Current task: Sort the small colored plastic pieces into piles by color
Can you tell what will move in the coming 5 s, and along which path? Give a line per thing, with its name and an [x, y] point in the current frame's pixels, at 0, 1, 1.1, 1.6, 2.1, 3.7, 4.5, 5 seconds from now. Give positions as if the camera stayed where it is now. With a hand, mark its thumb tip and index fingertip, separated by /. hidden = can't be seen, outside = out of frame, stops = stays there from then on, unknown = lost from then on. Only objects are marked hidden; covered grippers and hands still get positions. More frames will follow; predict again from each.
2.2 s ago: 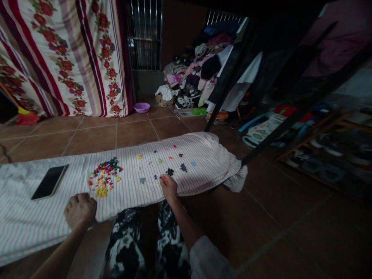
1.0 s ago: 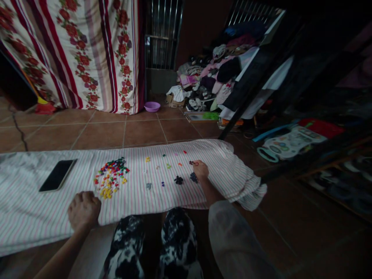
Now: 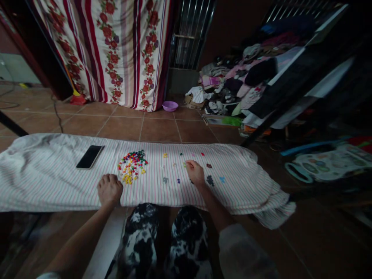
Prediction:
small dark gray plastic piece: hidden hidden hidden hidden [124, 159] [214, 186] stops
right hand: [188, 165]/[184, 163] [139, 167]/[135, 167] [136, 165]/[134, 165] [127, 162]/[125, 161] [126, 160]/[125, 160] [215, 186]/[213, 185] [217, 186]/[213, 182] [217, 186]/[213, 181]

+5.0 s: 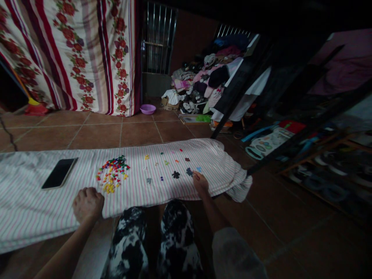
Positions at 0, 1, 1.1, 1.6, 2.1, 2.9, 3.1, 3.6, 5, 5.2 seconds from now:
right hand: [195, 175]/[192, 172] [195, 176]/[192, 174] [195, 176]/[192, 174] [195, 175]/[195, 174] [161, 166]/[160, 166] [117, 164]/[111, 163] [112, 165]/[107, 165] [111, 167]/[107, 167] [121, 165]/[117, 163] [116, 171]/[112, 168]

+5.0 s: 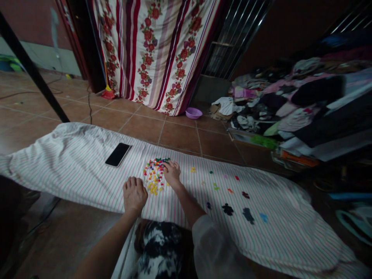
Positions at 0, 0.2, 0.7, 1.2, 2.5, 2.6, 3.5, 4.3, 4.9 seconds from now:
right hand: [166, 169]/[162, 165] [160, 173]/[156, 168] [160, 179]/[156, 176] [155, 178]/[148, 177] [169, 178]/[162, 173] [168, 177]/[163, 172] [155, 170]/[149, 169] [151, 167]/[149, 166] [153, 170]/[151, 168]

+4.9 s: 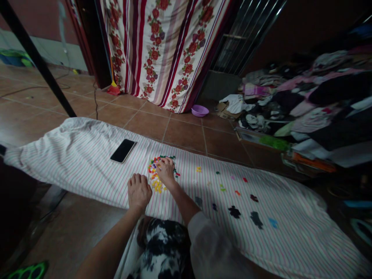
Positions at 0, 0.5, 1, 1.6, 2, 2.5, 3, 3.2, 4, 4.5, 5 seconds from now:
small purple plastic piece: hidden hidden hidden [156, 171] [185, 191] [216, 207] [215, 208] [215, 208] [216, 208] hidden hidden
right hand: [158, 167]/[155, 166] [158, 165]/[155, 165] [155, 167]/[154, 165] [158, 174]/[157, 173] [186, 192]/[183, 194] [218, 211]/[214, 206] [219, 213]/[214, 206] [219, 214]/[214, 205] [223, 215]/[218, 207] [197, 196]/[192, 189] [165, 173]/[161, 171]

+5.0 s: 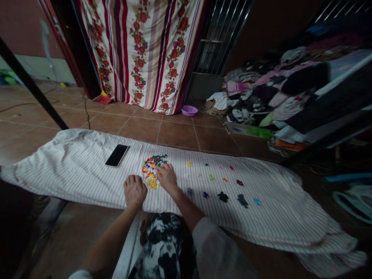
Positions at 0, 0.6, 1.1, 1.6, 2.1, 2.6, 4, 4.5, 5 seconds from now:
small purple plastic piece: hidden hidden hidden hidden [148, 165] [168, 173] [207, 196] [206, 195] hidden
right hand: [158, 171]/[154, 169] [150, 166]/[148, 164] [150, 165]/[148, 165] [151, 168]/[148, 168] [149, 167]/[148, 166] [169, 176]/[167, 179] [212, 201]/[209, 194] [214, 201]/[211, 195] [188, 186]/[184, 181]

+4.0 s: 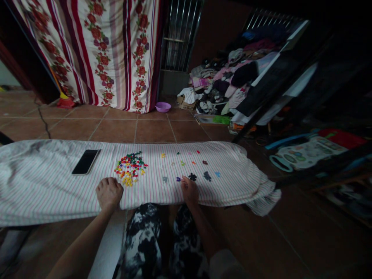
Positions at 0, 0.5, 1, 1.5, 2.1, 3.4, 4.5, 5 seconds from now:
small purple plastic piece: hidden hidden hidden hidden [122, 161] [177, 177] [179, 179] [179, 180]
right hand: [184, 183]/[182, 178] [185, 182]/[183, 178] [162, 174]/[158, 171] [130, 168]/[126, 165] [124, 163]/[121, 165] [178, 178]/[177, 178] [180, 183]/[178, 178] [180, 182]/[178, 177]

